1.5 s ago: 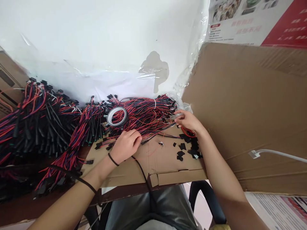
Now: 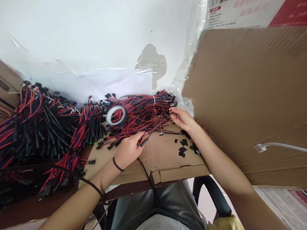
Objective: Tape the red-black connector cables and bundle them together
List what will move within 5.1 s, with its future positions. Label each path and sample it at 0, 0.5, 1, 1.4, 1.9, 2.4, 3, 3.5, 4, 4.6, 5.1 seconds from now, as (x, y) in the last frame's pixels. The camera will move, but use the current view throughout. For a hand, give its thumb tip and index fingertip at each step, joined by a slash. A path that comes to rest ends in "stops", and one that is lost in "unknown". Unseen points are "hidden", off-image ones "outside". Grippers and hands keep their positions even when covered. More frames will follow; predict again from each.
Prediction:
red-black connector cable: (157, 126) (153, 128) (148, 126) (142, 127) (142, 132) (143, 132) (149, 133) (149, 134) (151, 135) (150, 132) (148, 133)
left hand: (146, 139)/(147, 133) (145, 135)/(146, 136) (148, 138)/(140, 145) (144, 134)/(142, 140) (145, 137)/(143, 142) (145, 137)/(146, 142) (150, 140)/(151, 143) (147, 137)/(148, 135) (150, 148)/(146, 144) (148, 139)/(143, 141) (143, 139)/(138, 146)
right hand: (170, 110)/(171, 108) (163, 113)/(164, 113) (159, 119)/(157, 117) (152, 135)/(151, 133) (165, 122)/(160, 123) (182, 126)/(180, 127) (155, 125)/(155, 124) (154, 124)/(156, 125) (155, 126)/(157, 126) (157, 123)/(159, 122) (157, 123)/(159, 122)

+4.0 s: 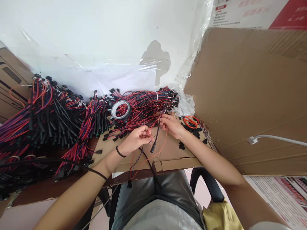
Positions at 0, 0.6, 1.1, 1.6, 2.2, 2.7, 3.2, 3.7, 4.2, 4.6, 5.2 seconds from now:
red-black connector cable: (153, 128) (153, 126) (151, 127) (155, 132) (158, 136) (155, 132) (154, 129) (154, 126) (155, 121) (159, 122) (147, 130)
left hand: (153, 140)/(149, 136) (152, 131)/(146, 133) (147, 131)/(142, 137) (156, 138)/(154, 145) (146, 129)/(146, 129) (152, 137)/(156, 137) (153, 140)/(165, 143) (148, 136)/(153, 146) (140, 123)/(143, 128) (142, 128)/(140, 131) (146, 129)/(144, 135)
right hand: (158, 120)/(160, 120) (160, 117)/(162, 117) (159, 118)/(161, 117) (162, 117)/(161, 114) (162, 112)/(159, 115) (158, 115)/(157, 119) (168, 106)/(169, 108) (176, 104)/(175, 106) (179, 102)/(175, 104) (177, 112)/(180, 120) (144, 131)/(145, 132)

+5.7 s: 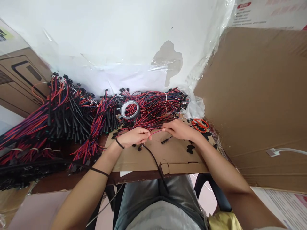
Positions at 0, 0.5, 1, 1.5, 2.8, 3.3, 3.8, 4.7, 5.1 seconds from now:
red-black connector cable: (157, 132) (156, 132) (153, 135) (154, 133) (151, 132) stops
left hand: (154, 134)/(150, 141) (153, 134)/(150, 140) (154, 135)/(152, 141) (153, 136)/(152, 140) (149, 132)/(146, 139) (148, 137)/(146, 140) (151, 134)/(151, 139) (149, 134)/(149, 140) (141, 130)/(142, 134)
right hand: (163, 130)/(166, 134) (161, 133)/(163, 136) (157, 135)/(154, 139) (159, 132)/(158, 137) (156, 131)/(157, 133) (156, 131)/(157, 133) (155, 132)/(154, 133) (157, 132)/(155, 135) (155, 133)/(153, 137)

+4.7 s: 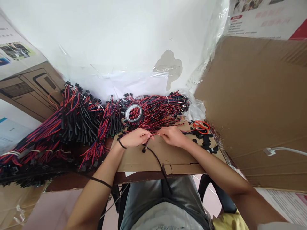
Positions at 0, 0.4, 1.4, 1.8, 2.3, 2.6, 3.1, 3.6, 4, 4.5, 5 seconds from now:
roll of black tape: (134, 114) (134, 114) (154, 121) (152, 121) (152, 121) (152, 121) (154, 122) (153, 122) (151, 122) (150, 121) (149, 120)
left hand: (152, 136)/(153, 141) (145, 132)/(145, 136) (158, 135)/(156, 130) (158, 135)/(157, 130) (158, 134)/(158, 130) (158, 134)/(158, 130) (156, 134)/(158, 130) (155, 131)/(157, 127) (155, 131)/(157, 128) (154, 130)/(155, 126) (154, 129)/(155, 125)
right hand: (160, 134)/(158, 136) (157, 135)/(156, 139) (160, 125)/(161, 112) (160, 126)/(160, 121) (160, 125)/(160, 117) (161, 124)/(161, 122) (166, 121)/(165, 126) (166, 122)/(164, 126) (162, 122)/(159, 121) (165, 123)/(162, 127) (162, 123)/(162, 126)

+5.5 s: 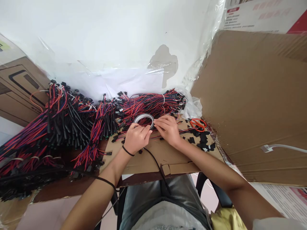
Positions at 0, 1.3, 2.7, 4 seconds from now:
roll of black tape: (144, 123) (127, 113) stops
small piece of tape: hidden (161, 119) (153, 130) (150, 135)
left hand: (151, 130)/(151, 127) (135, 117)/(134, 114) (153, 130)/(152, 133) (149, 138)/(145, 140)
right hand: (156, 124)/(152, 123) (162, 120)/(163, 119) (154, 133)/(154, 132) (150, 135)/(147, 138)

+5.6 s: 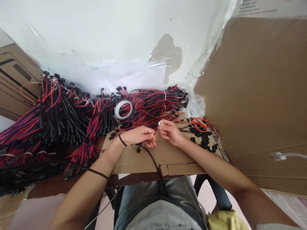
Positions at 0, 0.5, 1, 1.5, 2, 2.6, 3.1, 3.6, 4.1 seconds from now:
small piece of tape: (160, 123) (162, 121) (162, 120) (157, 126) (154, 126) (154, 127) (153, 129) (152, 132) (153, 134)
left hand: (159, 138)/(153, 142) (156, 129)/(154, 136) (159, 129)/(153, 136) (152, 121)/(149, 129) (155, 126)/(153, 135) (153, 127)/(153, 135) (152, 128)/(150, 136) (153, 132)/(148, 138) (154, 136)/(149, 141)
right hand: (159, 125)/(163, 128) (161, 122)/(164, 127) (161, 121)/(163, 126) (156, 127)/(155, 131) (152, 127)/(152, 130) (153, 127)/(153, 131) (153, 126)/(153, 132) (156, 129)/(152, 128) (158, 129)/(156, 133)

